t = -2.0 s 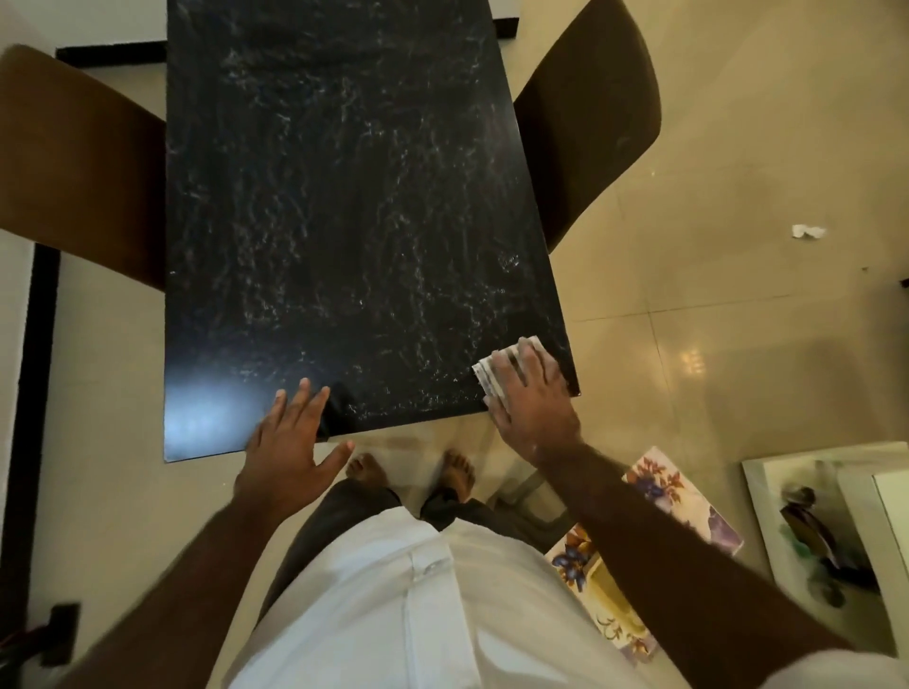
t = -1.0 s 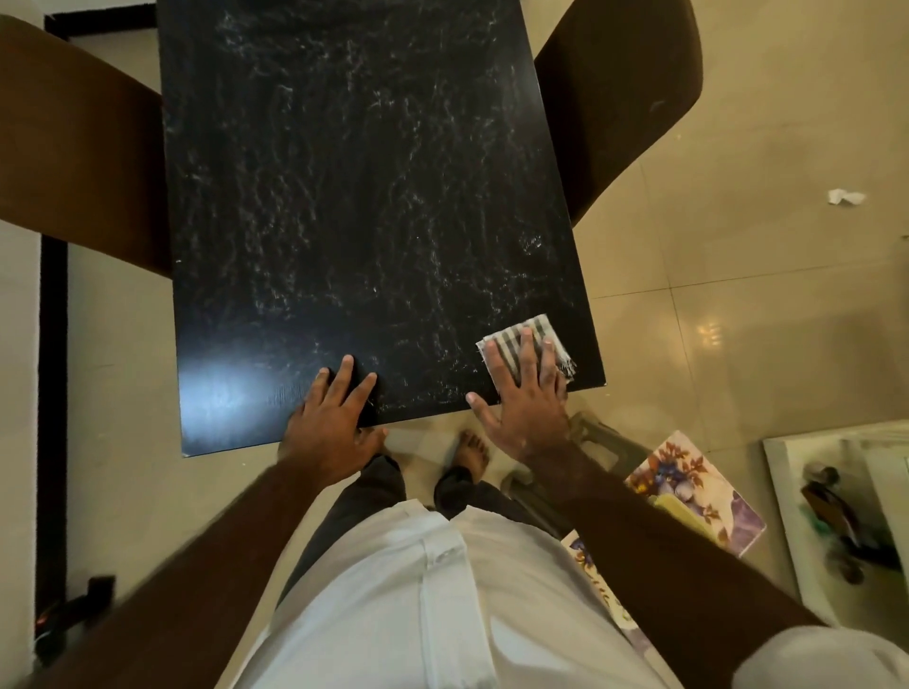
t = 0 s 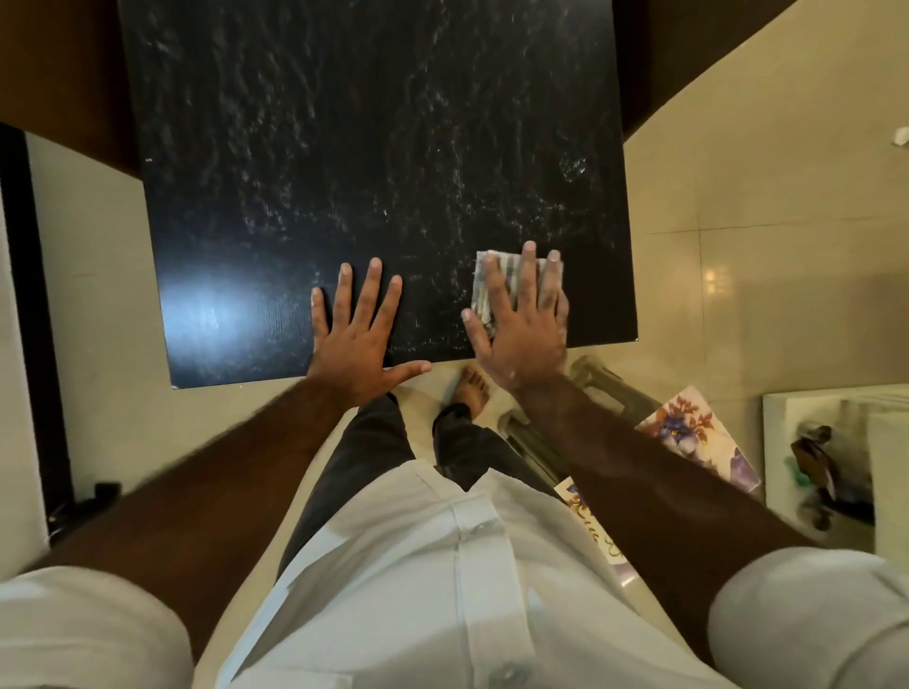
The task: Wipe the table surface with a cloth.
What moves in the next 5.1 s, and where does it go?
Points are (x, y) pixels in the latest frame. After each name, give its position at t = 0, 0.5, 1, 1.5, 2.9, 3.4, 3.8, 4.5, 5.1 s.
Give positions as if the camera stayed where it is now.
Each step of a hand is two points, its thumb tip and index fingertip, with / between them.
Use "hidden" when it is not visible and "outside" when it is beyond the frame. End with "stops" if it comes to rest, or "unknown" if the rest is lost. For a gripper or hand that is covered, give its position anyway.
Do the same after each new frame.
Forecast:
folded striped cloth: (517, 290) (566, 289) (504, 336) (427, 310) (312, 339) (318, 323) (178, 337) (171, 297) (250, 263)
left hand: (431, 364)/(393, 278) (430, 365)/(392, 279) (432, 365)/(393, 277) (407, 373)/(357, 292) (360, 357)/(327, 306) (365, 343)/(335, 290) (224, 339)/(184, 299) (218, 310)/(180, 262) (227, 285)/(202, 228)
right hand: (467, 310)/(498, 253) (519, 302)/(559, 256) (464, 361)/(485, 304) (383, 341)/(404, 280) (410, 331)/(432, 280) (380, 337)/(399, 283) (354, 328)/(372, 269) (327, 320)/(361, 263) (240, 307)/(262, 244)

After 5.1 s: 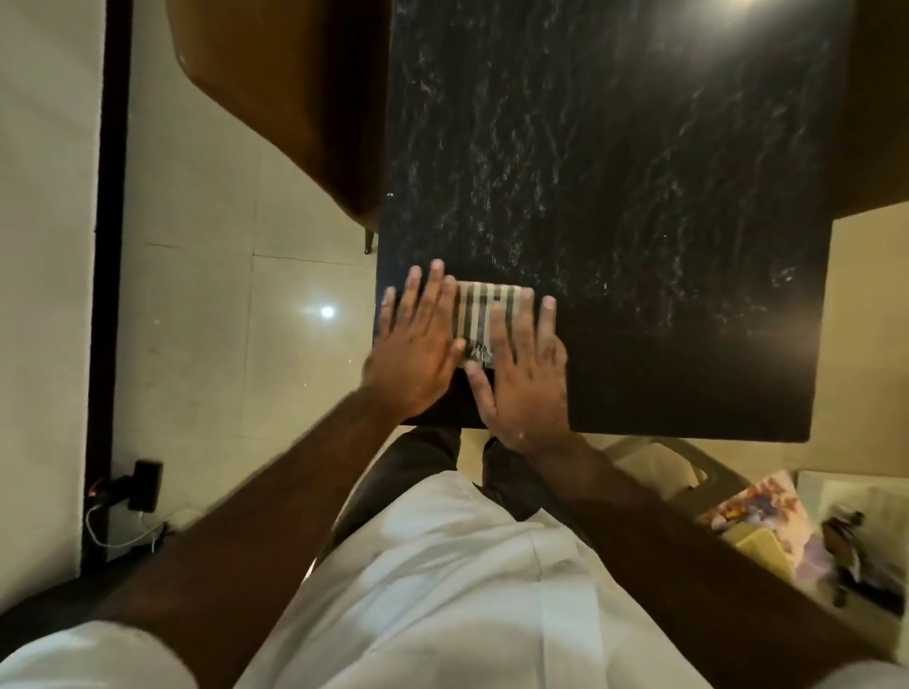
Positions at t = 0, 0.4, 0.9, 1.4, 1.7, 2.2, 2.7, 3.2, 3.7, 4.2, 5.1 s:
folded striped cloth: (491, 321) (518, 340) (503, 307) (591, 287) (595, 340) (655, 297) (748, 306) (770, 360) (750, 320) (794, 287) (697, 293)
left hand: (459, 336)/(445, 277) (437, 346)/(419, 288) (439, 347)/(418, 289) (512, 347)/(496, 283) (515, 344)/(499, 282) (612, 345)/(595, 281) (630, 356)/(595, 276) (661, 354)/(637, 280) (683, 357)/(658, 282) (685, 359)/(655, 283) (659, 375)/(632, 280)
right hand: (473, 362)/(507, 305) (473, 372)/(496, 315) (457, 338)/(493, 283) (543, 306)/(583, 266) (556, 366)/(586, 313) (616, 321)/(642, 272) (703, 319)/(739, 282) (724, 373)/(766, 336) (708, 337)/(744, 293) (750, 295)/(790, 263) (659, 314)/(687, 265)

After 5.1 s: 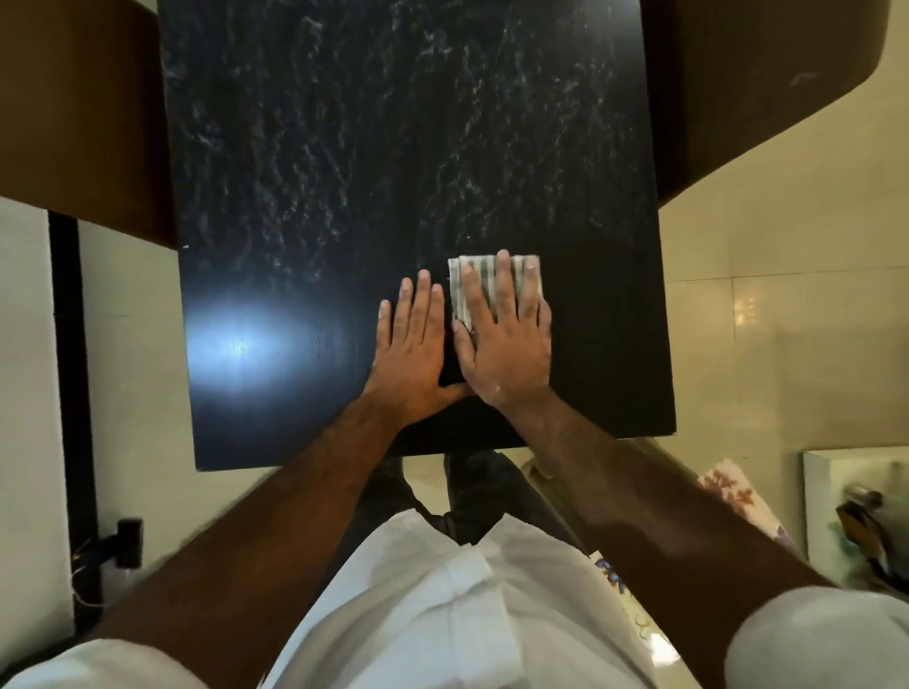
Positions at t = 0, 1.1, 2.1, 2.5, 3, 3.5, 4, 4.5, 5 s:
folded striped cloth: (494, 291) (440, 294) (296, 279) (303, 330) (202, 316) (210, 318) (188, 227) (195, 255) (258, 251)
left hand: (483, 383)/(434, 288) (306, 392)/(269, 302) (277, 406)/(219, 317) (253, 417)/(193, 322) (229, 414)/(160, 329) (255, 345)/(214, 280) (231, 236)/(185, 190) (240, 273)/(198, 216) (303, 274)/(267, 214)
right hand: (458, 320)/(478, 264) (400, 309)/(443, 266) (260, 304)/(290, 256) (275, 360)/(294, 304) (179, 356)/(184, 295) (285, 334)/(324, 287) (271, 320)/(334, 256) (272, 327)/(335, 257) (313, 312)/(342, 253)

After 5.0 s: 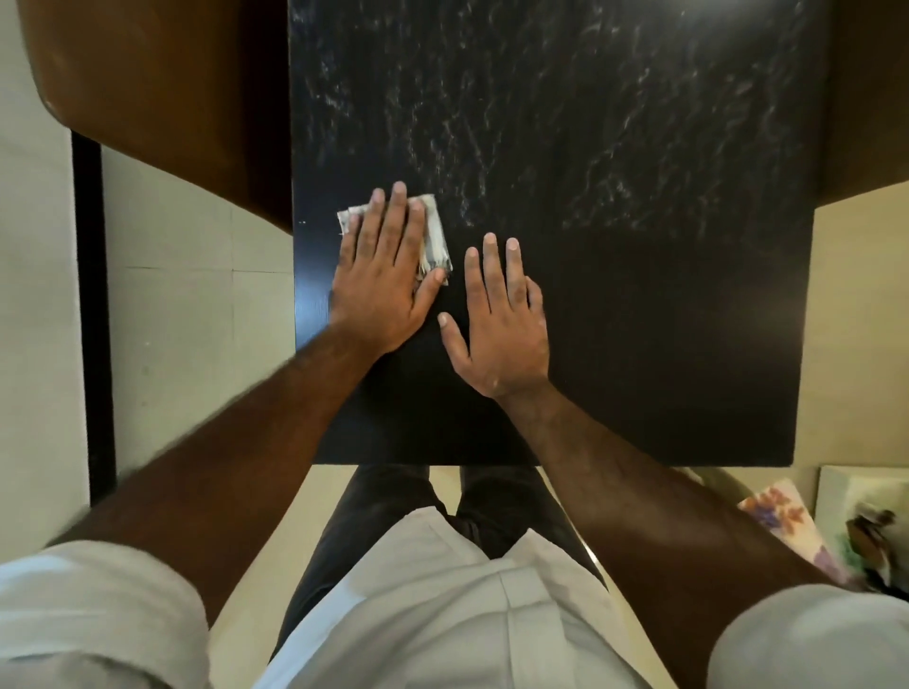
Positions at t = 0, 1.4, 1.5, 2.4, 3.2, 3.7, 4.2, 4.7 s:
folded striped cloth: (393, 239) (527, 211) (565, 237) (647, 228) (741, 235) (736, 193) (762, 240) (650, 169)
left hand: (439, 268)/(408, 198) (577, 237)/(546, 166) (612, 268)/(591, 191) (681, 264)/(680, 191) (773, 279)/(786, 203) (768, 234)/(770, 162) (781, 286)/(810, 216) (683, 209)/(674, 139)
right hand: (447, 311)/(484, 249) (616, 327)/(674, 278) (618, 326)/(677, 277) (632, 318)/(704, 279) (716, 332)/(813, 311) (717, 336)/(802, 315) (722, 339)/(802, 318) (726, 338)/(803, 317)

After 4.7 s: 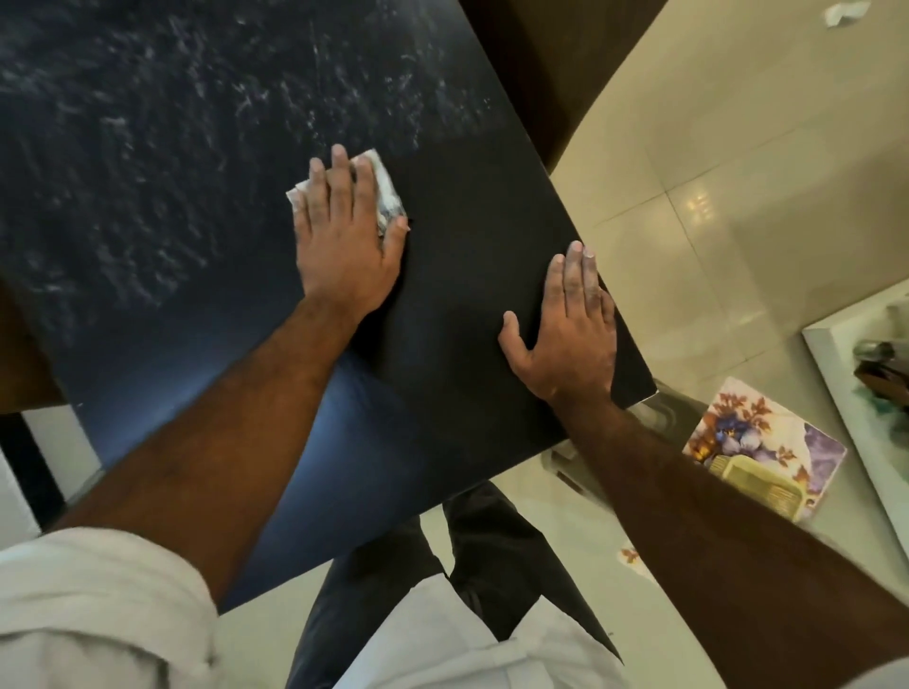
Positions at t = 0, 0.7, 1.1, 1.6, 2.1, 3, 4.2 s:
folded striped cloth: (347, 200) (310, 314) (149, 318) (187, 308) (20, 357) (114, 303) (501, 130)
left hand: (398, 217)/(354, 162) (213, 392)/(153, 358) (174, 432)/(104, 402) (182, 445)/(93, 407) (182, 443)/(131, 388) (186, 439)/(95, 393) (263, 328)/(169, 288)
right hand: (513, 309)/(571, 252) (282, 368)/(282, 295) (124, 374)/(116, 309) (164, 354)/(165, 292) outside/(8, 345) (92, 357)/(92, 296) (456, 160)/(496, 103)

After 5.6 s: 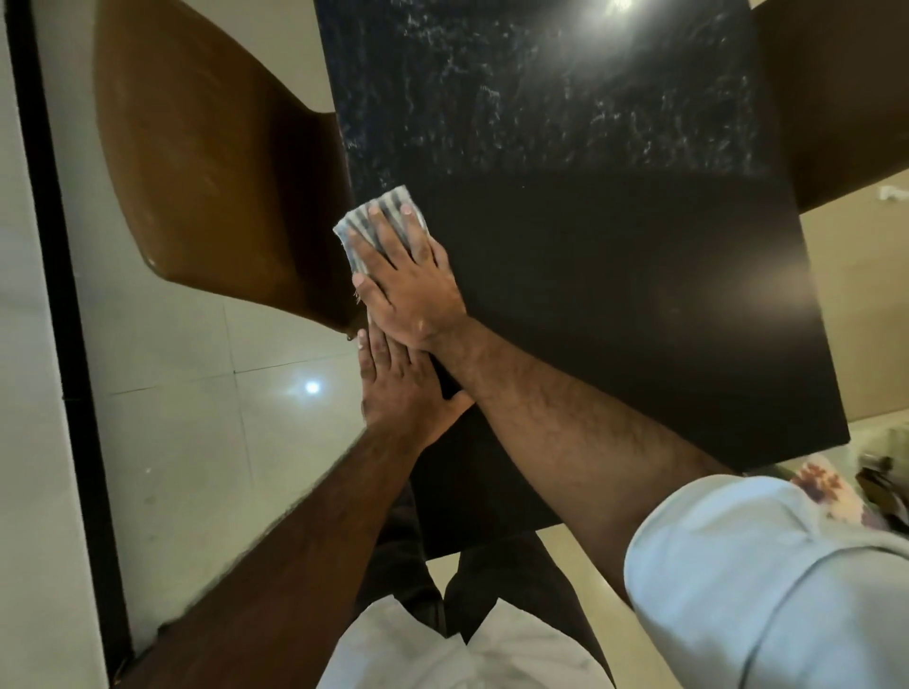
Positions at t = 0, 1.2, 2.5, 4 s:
folded striped cloth: (384, 232) (536, 478) outside outside
left hand: (480, 376)/(405, 311) (523, 592)/(501, 484) outside outside
right hand: (360, 276)/(357, 228) (515, 529)/(515, 475) outside outside

